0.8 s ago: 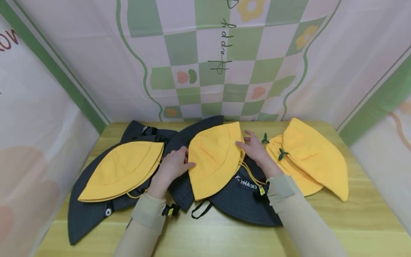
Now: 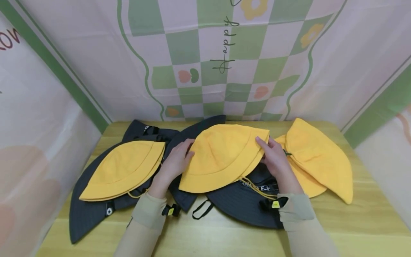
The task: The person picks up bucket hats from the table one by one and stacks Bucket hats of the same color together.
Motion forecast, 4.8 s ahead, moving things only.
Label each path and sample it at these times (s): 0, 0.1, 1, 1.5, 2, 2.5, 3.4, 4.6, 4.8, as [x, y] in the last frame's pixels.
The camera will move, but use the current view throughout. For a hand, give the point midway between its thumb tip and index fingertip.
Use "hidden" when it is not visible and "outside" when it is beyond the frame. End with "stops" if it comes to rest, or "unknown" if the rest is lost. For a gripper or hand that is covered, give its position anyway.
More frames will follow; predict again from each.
yellow bucket hat: [124, 168] [124, 168] [124, 168] [124, 168] [124, 168] [126, 168] [130, 164] [138, 148] [140, 147]
left hand: [204, 146] [204, 145] [202, 147] [187, 142] [149, 139] [125, 149] [119, 144] [129, 130] [130, 130]
right hand: [264, 136] [265, 138] [261, 151] [261, 150] stops

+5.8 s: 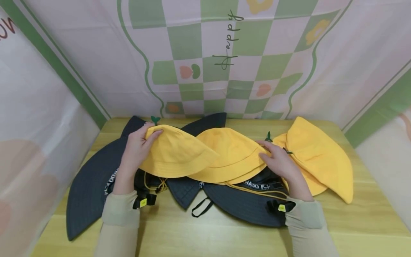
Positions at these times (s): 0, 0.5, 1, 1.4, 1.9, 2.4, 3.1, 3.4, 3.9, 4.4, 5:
yellow bucket hat: [229, 154] [238, 154] [247, 155] [251, 163] [246, 176] [237, 179] [231, 180] stops
yellow bucket hat: [175, 151] [193, 154] [206, 155] [214, 156] [219, 156] [222, 155] [222, 152] stops
left hand: [169, 131] [192, 133] [207, 131] [217, 131] [222, 131] [211, 141] [198, 157] [199, 150] [199, 146] stops
right hand: [266, 146] [266, 147] [265, 146] [264, 147] [262, 155] [264, 153] [266, 152] [267, 152] [267, 150] [268, 152] [302, 152]

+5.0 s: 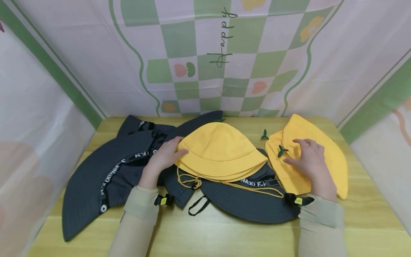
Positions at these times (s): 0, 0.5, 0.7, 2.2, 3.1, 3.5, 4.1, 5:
yellow bucket hat: [220, 149] [219, 149] [219, 149] [216, 146] [208, 145] [198, 143] [194, 141] hidden
yellow bucket hat: [316, 152] [315, 152] [316, 152] [296, 152] [265, 148] [248, 146] [235, 146] [219, 148]
right hand: [298, 150] [307, 150] [310, 151] [342, 124] [291, 119] [272, 115] [255, 114] [236, 117]

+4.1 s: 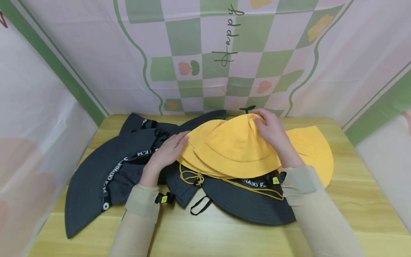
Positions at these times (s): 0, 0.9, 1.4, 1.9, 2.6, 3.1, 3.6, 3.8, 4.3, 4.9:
yellow bucket hat: [239, 146] [222, 148] [221, 149] [222, 149] stops
yellow bucket hat: [310, 152] [310, 152] [310, 152] [310, 152] [310, 152] [310, 152] [302, 162] [302, 162] [303, 163] [315, 167]
right hand: [260, 114] [240, 117] [235, 119] [235, 119] [255, 119] [274, 129] [280, 143] [282, 143] [287, 144] [309, 144]

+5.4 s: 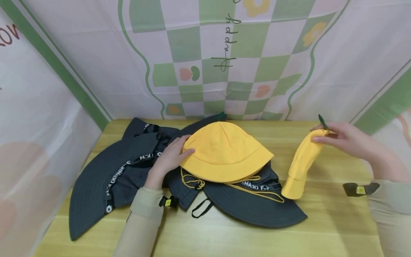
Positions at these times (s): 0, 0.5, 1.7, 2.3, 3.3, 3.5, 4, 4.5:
yellow bucket hat: [225, 152] [224, 152] [204, 143] [196, 143] hidden hidden hidden hidden
yellow bucket hat: [304, 161] [281, 160] [242, 155] [228, 155] [219, 151] [220, 150] [222, 151] [225, 152]
right hand: [321, 138] [306, 136] [256, 128] [242, 128] [229, 122] [231, 122] [247, 127] [252, 144]

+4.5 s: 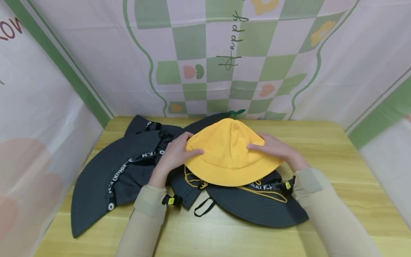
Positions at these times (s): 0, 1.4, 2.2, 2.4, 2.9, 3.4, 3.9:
yellow bucket hat: [231, 153] [233, 151] [272, 141] [285, 142] [310, 148] [318, 147] [317, 150]
left hand: [208, 144] [202, 139] [229, 136] [243, 138] [271, 139] [279, 131] [280, 133]
right hand: [255, 144] [273, 152] [318, 142] [334, 142] [358, 148] [367, 155] [367, 159]

